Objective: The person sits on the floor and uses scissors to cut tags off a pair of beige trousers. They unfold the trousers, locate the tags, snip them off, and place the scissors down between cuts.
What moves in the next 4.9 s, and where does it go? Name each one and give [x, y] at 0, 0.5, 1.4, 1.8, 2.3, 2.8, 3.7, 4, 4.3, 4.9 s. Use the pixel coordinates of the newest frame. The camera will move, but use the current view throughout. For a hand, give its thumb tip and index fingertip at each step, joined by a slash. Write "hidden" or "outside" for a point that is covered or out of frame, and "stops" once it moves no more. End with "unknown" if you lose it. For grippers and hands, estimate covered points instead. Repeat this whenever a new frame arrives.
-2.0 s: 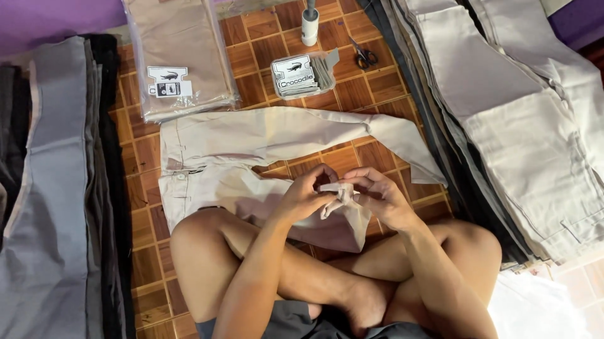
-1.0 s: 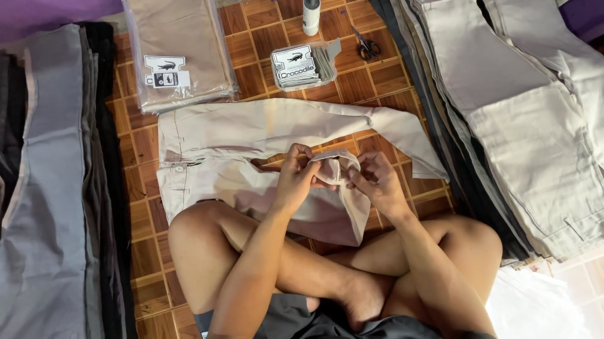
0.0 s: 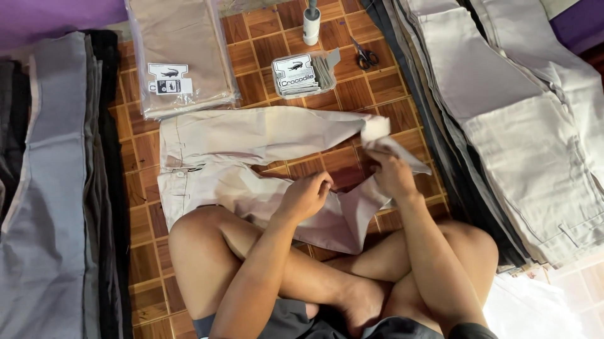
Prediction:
light beige trousers: [260, 158] [258, 160] [258, 186] stops
left hand: [330, 187]/[331, 187] [316, 190]/[320, 152] [359, 215]/[352, 198] [325, 171]/[322, 156] [344, 173]/[328, 167] [328, 164]/[324, 170] [325, 165]/[326, 180] [334, 170]/[327, 164] [316, 156]/[322, 153] [317, 168]/[308, 152]
right hand: [376, 171]/[368, 154] [390, 161]/[384, 144] [365, 224]/[351, 212] [365, 157]/[350, 152] [338, 184]/[342, 178] [353, 164]/[351, 167] [357, 168]/[372, 142] [357, 176]/[360, 175] [361, 169]/[363, 169] [361, 165]/[352, 166]

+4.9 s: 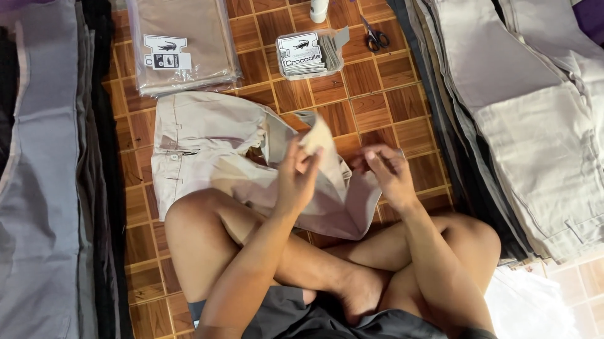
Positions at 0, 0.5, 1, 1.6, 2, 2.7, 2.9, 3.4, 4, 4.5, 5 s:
left hand: [322, 153]/[312, 136] [335, 162]/[343, 156] [318, 182]/[310, 159] [290, 163]/[266, 129] [284, 157]/[276, 137] [351, 168]/[341, 174] [338, 159]/[337, 165] [319, 145]/[315, 161] [282, 129]/[295, 125] [341, 157]/[339, 160] [316, 150]/[315, 154]
right hand: [366, 152]/[356, 153] [431, 169]/[427, 161] [459, 168]/[455, 155] [428, 151]/[434, 153] [408, 142]/[405, 142] [349, 176]/[350, 173] [364, 159]/[365, 156] [334, 180]/[330, 173] [358, 159]/[357, 151] [373, 166]/[370, 159] [349, 160]/[347, 152]

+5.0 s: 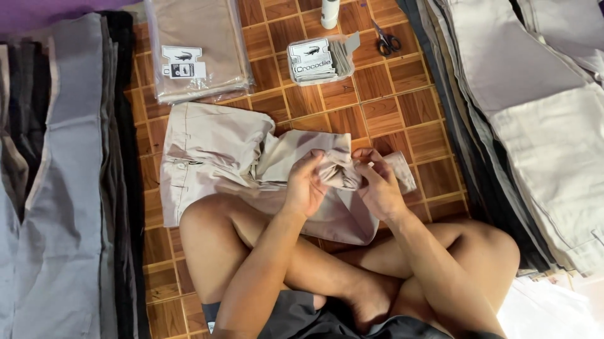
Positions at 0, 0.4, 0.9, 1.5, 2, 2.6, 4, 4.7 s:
left hand: [324, 154]/[323, 158] [329, 156]/[334, 172] [332, 157]/[326, 140] [334, 159]/[303, 120] [341, 161]/[321, 130] [352, 172]/[344, 138] [327, 160]/[328, 156] [339, 161]/[320, 144]
right hand: [358, 164]/[356, 156] [358, 177]/[356, 185] [355, 167]/[352, 156] [360, 167]/[364, 152] [350, 177]/[360, 156] [381, 156]/[376, 156] [358, 151]/[352, 165] [371, 158]/[367, 154]

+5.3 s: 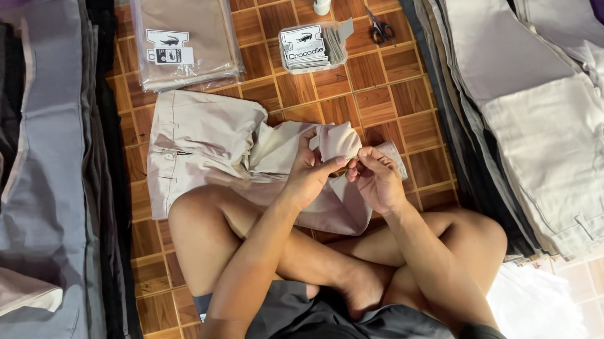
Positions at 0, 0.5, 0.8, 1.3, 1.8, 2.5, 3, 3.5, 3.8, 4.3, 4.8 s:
light beige trousers: [258, 162] [254, 152] [252, 148] [247, 149] [253, 158] [259, 160] stops
black-handled scissors: [377, 27] [377, 27] [377, 26] [387, 110] [378, 167] [360, 165] [358, 164] [398, 137] [397, 117] [393, 100] [393, 100]
left hand: [351, 160]/[327, 131] [324, 139]/[300, 113] [312, 139]/[287, 112] [314, 126]/[308, 105] [336, 160]/[340, 142] [329, 147]/[327, 146] [336, 155]/[332, 153] [317, 122]/[309, 99] [322, 133]/[321, 112] [338, 155]/[339, 129] [334, 161]/[337, 119]
right hand: [359, 153]/[354, 155] [364, 102]/[354, 100] [375, 41]/[380, 27] [388, 122]/[396, 115] [384, 183]/[386, 171] [364, 182]/[374, 166] [362, 178]/[370, 166] [396, 149]/[401, 140] [404, 122]/[406, 114] [377, 140]/[374, 136] [344, 156]/[352, 145]

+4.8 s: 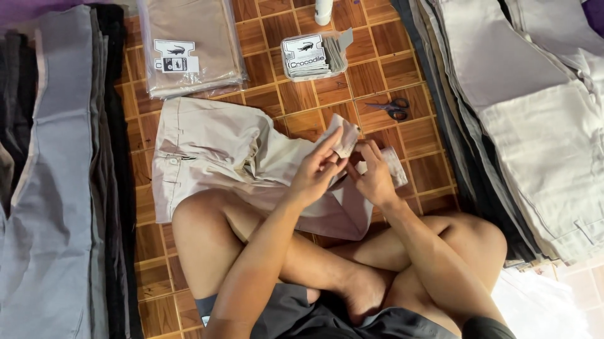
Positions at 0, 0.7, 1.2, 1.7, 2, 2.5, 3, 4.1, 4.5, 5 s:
black-handled scissors: [392, 107] [392, 107] [392, 107] [392, 107] [392, 107] [392, 107] [392, 107] [392, 107] [393, 105] [365, 37]
left hand: [335, 166]/[338, 125] [335, 150]/[334, 153] [342, 156]/[338, 185] [333, 173]/[345, 147] [337, 174]/[351, 159] [355, 171]/[348, 146] [351, 157]/[337, 167] [324, 137]/[334, 132] [329, 142]/[303, 124] [325, 146]/[326, 142]
right hand: [345, 161]/[352, 150] [364, 153]/[367, 138] [348, 198]/[356, 208] [357, 152]/[365, 137] [367, 163]/[371, 155] [379, 155]/[388, 151] [352, 158]/[356, 154] [401, 198]/[401, 207] [382, 130]/[395, 110] [369, 43]/[379, 23]

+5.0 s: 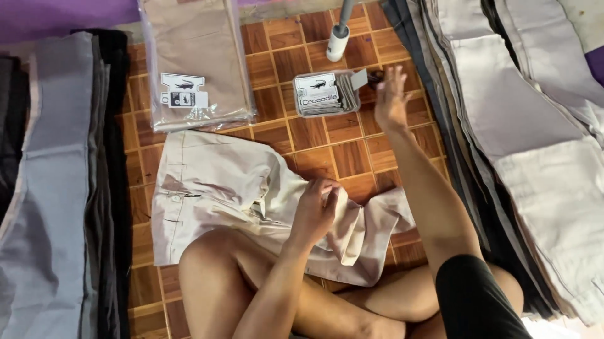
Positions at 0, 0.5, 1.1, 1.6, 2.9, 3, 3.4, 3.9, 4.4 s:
light beige trousers: [270, 204] [272, 202] [261, 210] [260, 212] [262, 205] [261, 206] [263, 198] [267, 194] [266, 193]
black-handled scissors: [376, 77] [364, 70] stops
left hand: [337, 192]/[338, 186] [326, 204]/[342, 191] [292, 199]/[273, 184] [289, 182]/[292, 189] [306, 215]/[311, 200] [305, 217]/[305, 209] [313, 187]/[319, 179] [332, 214]/[321, 183] [344, 216]/[326, 174]
right hand: [381, 84]/[390, 65] [368, 223]/[358, 212] [405, 175]/[413, 157] [442, 157]/[443, 153] [459, 181]/[453, 182] [446, 178]/[444, 187] [447, 168]/[463, 164] [393, 181]/[399, 168] [414, 176]/[431, 157]

